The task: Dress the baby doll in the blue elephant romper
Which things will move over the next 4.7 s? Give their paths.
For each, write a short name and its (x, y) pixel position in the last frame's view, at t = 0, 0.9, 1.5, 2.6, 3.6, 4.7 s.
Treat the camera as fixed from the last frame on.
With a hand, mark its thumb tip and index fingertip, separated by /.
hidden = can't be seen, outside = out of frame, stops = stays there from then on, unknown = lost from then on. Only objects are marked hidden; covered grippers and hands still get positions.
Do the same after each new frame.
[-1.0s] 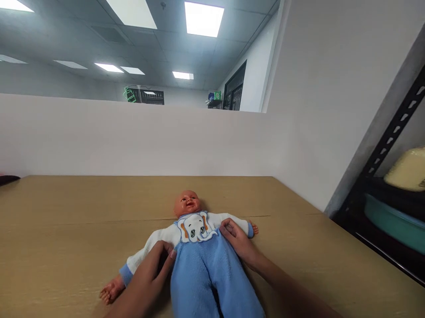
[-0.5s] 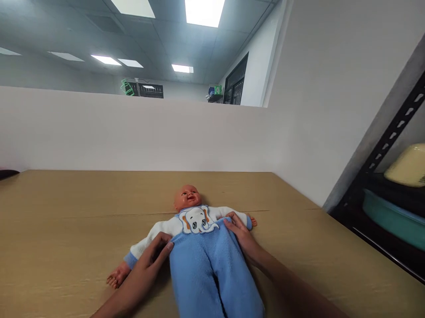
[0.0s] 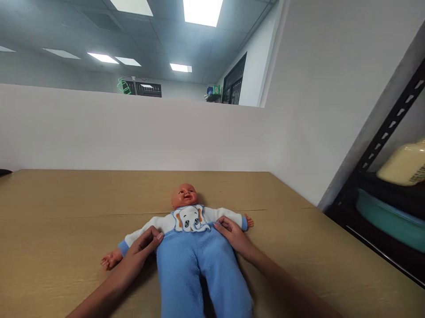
baby doll in blue elephant romper: (195, 241) (187, 241) (186, 239) (178, 223) (144, 221) (158, 222)
left hand: (166, 235)/(159, 246) (162, 229)/(161, 234) (189, 215)/(190, 213) (183, 171)/(185, 179) (136, 172)/(141, 177) (149, 178)/(153, 182)
right hand: (214, 224)/(217, 229) (212, 229)/(213, 229) (225, 227)/(225, 227) (219, 232)/(218, 229) (160, 235)/(165, 229) (175, 213)/(177, 215)

